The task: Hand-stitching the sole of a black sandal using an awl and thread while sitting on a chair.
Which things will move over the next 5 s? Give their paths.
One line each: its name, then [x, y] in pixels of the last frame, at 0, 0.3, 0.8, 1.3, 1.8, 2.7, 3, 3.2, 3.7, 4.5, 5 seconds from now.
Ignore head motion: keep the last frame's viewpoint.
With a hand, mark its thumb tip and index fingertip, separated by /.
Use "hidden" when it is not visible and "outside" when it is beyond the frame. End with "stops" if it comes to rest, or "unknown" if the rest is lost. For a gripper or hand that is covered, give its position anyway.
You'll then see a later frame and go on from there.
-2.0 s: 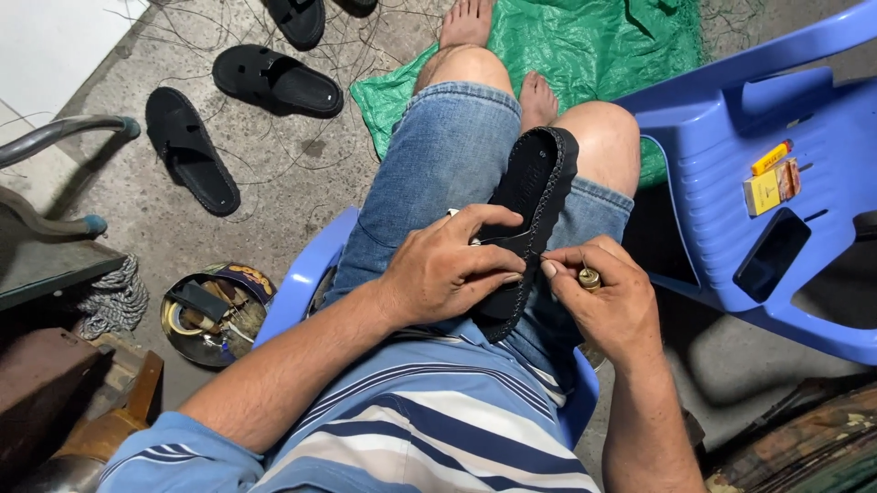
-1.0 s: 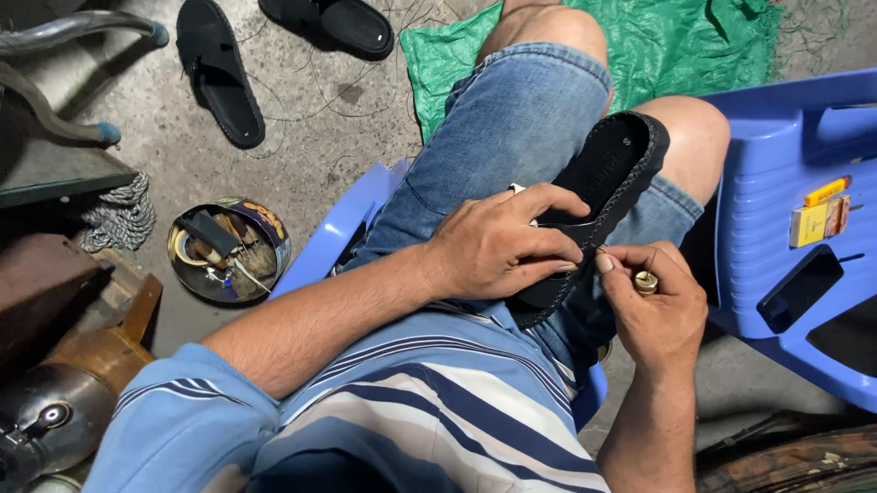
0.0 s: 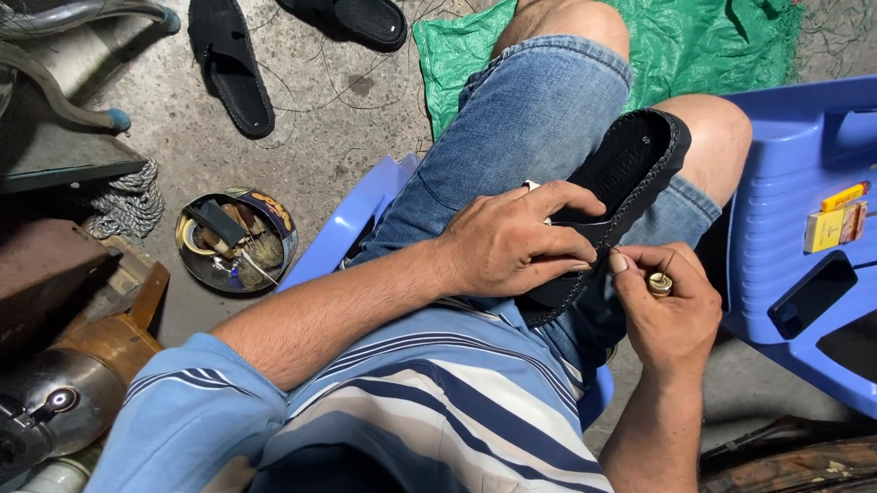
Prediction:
black sandal: [604, 216] [601, 217] [599, 228] [596, 230] [596, 231] [592, 233] [590, 230] [600, 239] [582, 227] stops
stitching awl with brass collar: [659, 283] [657, 284] [661, 283] [660, 281] [666, 281] [652, 275] [654, 272] [660, 277] [639, 276] [659, 273] [673, 270]
black stitching thread: [606, 251] [604, 252] hidden hidden hidden hidden hidden hidden hidden hidden [648, 255]
left hand: [583, 265]/[589, 259] [582, 266]/[587, 259] [590, 271]/[598, 267] [589, 276]/[598, 269] [594, 280]/[603, 272] [586, 284]/[597, 275] [592, 281]/[600, 267] [604, 298]/[610, 286] [584, 273]/[591, 258] [605, 266]/[615, 258] [580, 226]/[582, 216]
right hand: [620, 255]/[618, 256] [619, 255]/[615, 255] [619, 261]/[617, 260] [617, 258]/[617, 255] [621, 262]/[618, 262] [608, 258]/[603, 259] [612, 255]/[609, 256] [619, 259]/[614, 261] [603, 260]/[599, 255] unknown

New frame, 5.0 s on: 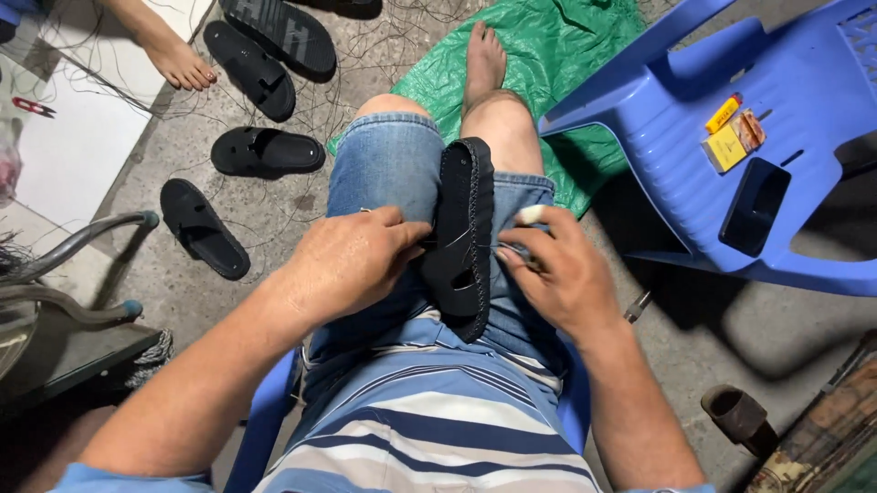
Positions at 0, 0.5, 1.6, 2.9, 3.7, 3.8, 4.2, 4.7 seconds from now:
stitching awl with brass collar: [528, 249] [528, 249] [611, 297] [510, 229] [506, 228] [505, 230] [501, 228] hidden
black stitching thread: [493, 246] [490, 235] [395, 223] hidden [435, 241] [429, 243] [450, 227] hidden
left hand: [416, 248]/[424, 239] [375, 161]/[408, 182] [256, 176]/[258, 196] [478, 265]/[480, 250] [406, 256]/[414, 247] [391, 256]/[393, 253] [444, 222]/[455, 205] [431, 236]/[488, 210]
right hand: [509, 253]/[507, 231] [495, 240]/[496, 237] [576, 300]/[574, 274] [512, 257]/[486, 236] [508, 260]/[484, 236] [507, 257]/[483, 232] [498, 257]/[479, 230] [548, 269]/[509, 226]

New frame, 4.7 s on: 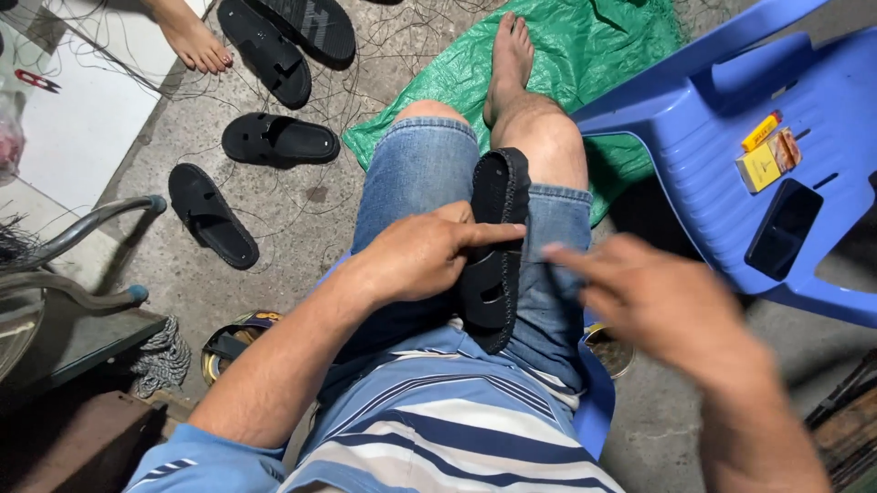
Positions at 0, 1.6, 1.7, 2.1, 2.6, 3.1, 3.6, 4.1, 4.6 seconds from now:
stitching awl with brass collar: hidden hidden [822, 273] [568, 271] [568, 267] [600, 242] [541, 244] [540, 243] [529, 251]
black stitching thread: hidden hidden hidden [525, 258] [522, 254] [450, 246] [486, 254] [488, 253] [473, 260]
left hand: [463, 255]/[524, 232] [473, 285]/[487, 274] [464, 277]/[486, 245] [448, 261]/[447, 268] [476, 250]/[486, 227] [397, 215]/[405, 230] [491, 268]/[493, 223] [483, 264]/[480, 255] [448, 269]/[451, 260]

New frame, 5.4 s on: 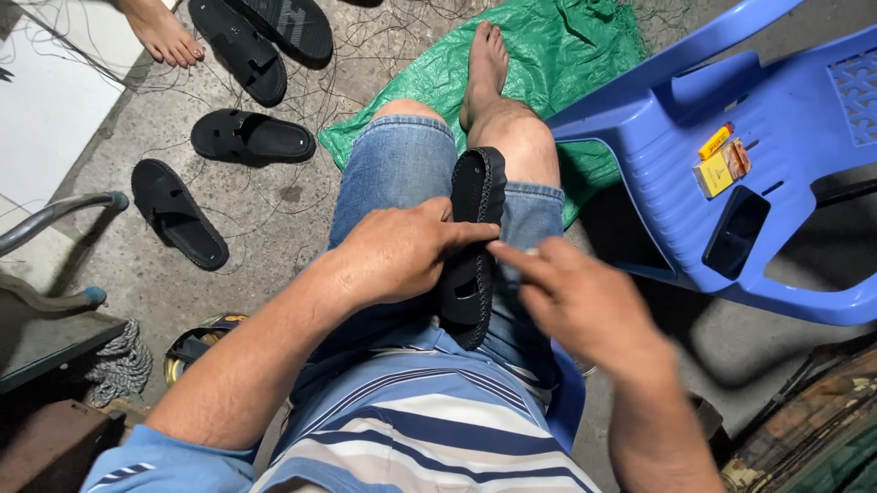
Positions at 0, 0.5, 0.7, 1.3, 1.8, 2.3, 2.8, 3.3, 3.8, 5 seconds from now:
stitching awl with brass collar: [541, 259] [565, 268] [547, 257] [843, 274] [540, 254] [544, 251] [596, 277] [524, 232] [527, 229] [514, 232]
black stitching thread: [478, 254] [494, 254] [501, 254] [499, 247] [498, 242] [495, 237] [402, 224] [468, 241] [477, 242] [486, 232]
left hand: [438, 248]/[494, 228] [492, 255]/[498, 246] [480, 255]/[486, 245] [459, 273]/[469, 265] [433, 243]/[431, 246] [446, 240]/[467, 216] [309, 178]/[306, 193] [464, 260]/[462, 237] [469, 256]/[469, 244] [455, 245]/[469, 238]
right hand: [532, 279]/[505, 242] [524, 281]/[527, 218] [511, 252]/[511, 255] outside [502, 245]/[497, 234] [499, 242]/[499, 232] [576, 281]/[565, 254] [521, 254]/[496, 238] [523, 262]/[497, 239] [510, 253]/[497, 235]

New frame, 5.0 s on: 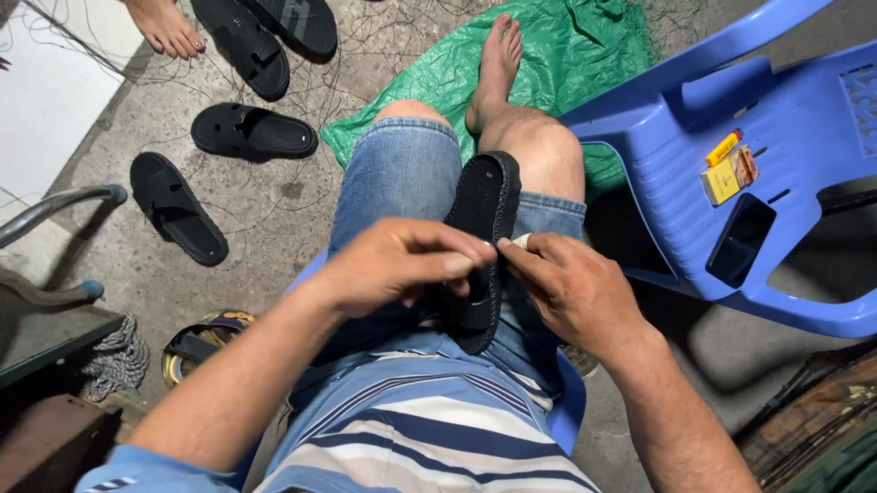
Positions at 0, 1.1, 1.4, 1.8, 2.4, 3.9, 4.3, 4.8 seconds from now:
stitching awl with brass collar: [521, 245] [560, 271] [538, 270] [858, 295] [545, 263] hidden [529, 241] [532, 238]
black stitching thread: [493, 246] [499, 257] [501, 259] [501, 256] [503, 250] [397, 223] [478, 256] [484, 254]
left hand: [462, 259]/[476, 252] [493, 259]/[499, 251] [475, 285]/[485, 272] [468, 280]/[480, 273] [419, 270]/[428, 272] [180, 165]/[162, 158] [470, 268]/[471, 248] [474, 264]/[478, 253]
right hand: [516, 266]/[503, 249] [526, 278]/[531, 224] [513, 267]/[514, 260] [739, 297]/[752, 286] [502, 256]/[502, 245] [584, 270]/[564, 232] [528, 267]/[499, 251] [537, 266]/[504, 251]

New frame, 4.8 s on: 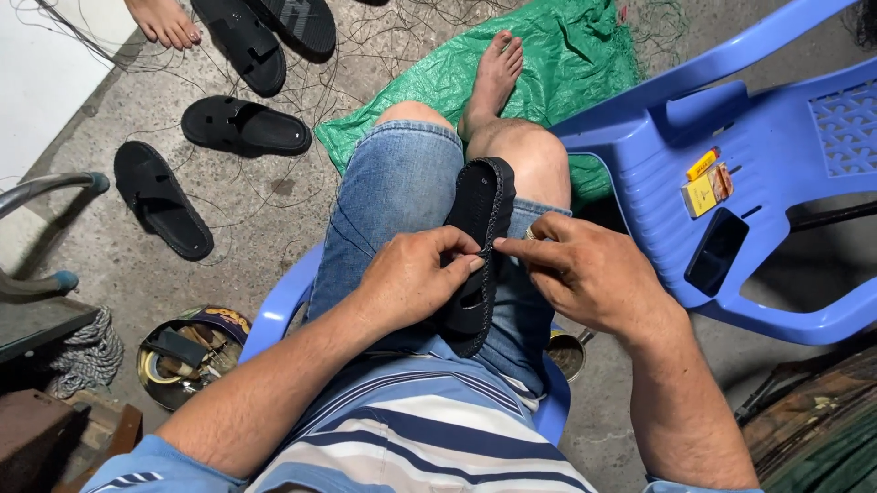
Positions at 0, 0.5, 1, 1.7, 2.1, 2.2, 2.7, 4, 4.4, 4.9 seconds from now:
black sandal: [476, 256] [473, 256] [472, 261] [482, 260] [480, 257] [481, 259] [476, 260] [472, 261] [489, 269] [473, 261]
stitching awl with brass collar: [529, 238] [520, 245] [514, 248] [524, 249] [522, 251] [528, 256] [552, 274] [611, 237] [552, 265] [548, 273]
black stitching thread: [482, 252] [485, 255] [480, 257] [478, 251] [488, 256] [492, 258] [506, 266] [522, 256] [558, 213] [555, 214]
left hand: [473, 261]/[476, 251] [479, 261]/[482, 259] [470, 261]/[473, 258] [470, 245]/[475, 215] [467, 253]/[511, 231] [479, 250]/[517, 228] [454, 260]/[476, 222] [431, 260]/[468, 234] [444, 291]/[458, 307] [469, 249]/[478, 230]
right hand: [532, 265]/[502, 250] [527, 273]/[499, 250] [512, 272]/[493, 250] [514, 277]/[501, 253] [522, 287]/[503, 254] [584, 293]/[545, 247] [519, 265]/[517, 258] [585, 256]/[597, 229] [520, 257]/[517, 247] [515, 254]/[509, 246]

